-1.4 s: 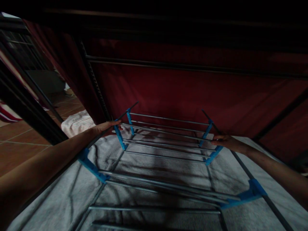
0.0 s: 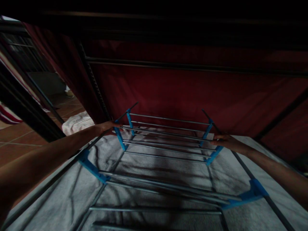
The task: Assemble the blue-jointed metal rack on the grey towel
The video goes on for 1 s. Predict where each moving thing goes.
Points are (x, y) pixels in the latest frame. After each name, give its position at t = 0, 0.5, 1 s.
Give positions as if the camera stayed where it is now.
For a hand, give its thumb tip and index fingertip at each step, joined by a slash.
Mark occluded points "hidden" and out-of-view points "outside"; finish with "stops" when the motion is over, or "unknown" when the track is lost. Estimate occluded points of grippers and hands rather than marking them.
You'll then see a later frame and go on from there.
right hand: (211, 142)/(213, 144) (210, 143)/(210, 136) (211, 141)/(211, 128)

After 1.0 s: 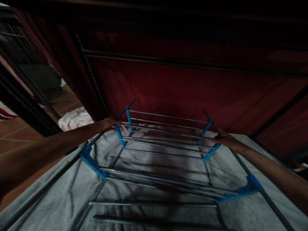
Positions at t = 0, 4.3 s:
right hand: (209, 139)/(209, 126) (139, 139)/(138, 139)

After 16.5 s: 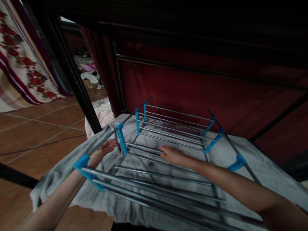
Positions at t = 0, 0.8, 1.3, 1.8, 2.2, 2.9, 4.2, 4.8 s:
left hand: (117, 144)/(117, 141) (125, 145)/(126, 140) (125, 146)/(126, 142) (125, 147)/(126, 143) (128, 137)/(127, 133) (127, 135)/(126, 131) (128, 142)/(127, 139) (128, 143)/(126, 139)
right hand: (162, 155)/(157, 151) (141, 150)/(140, 150) (131, 146)/(131, 145) (131, 140)/(131, 140) (131, 139)/(131, 139) (129, 143)/(131, 143) (130, 145)/(130, 147) (128, 143)/(131, 144)

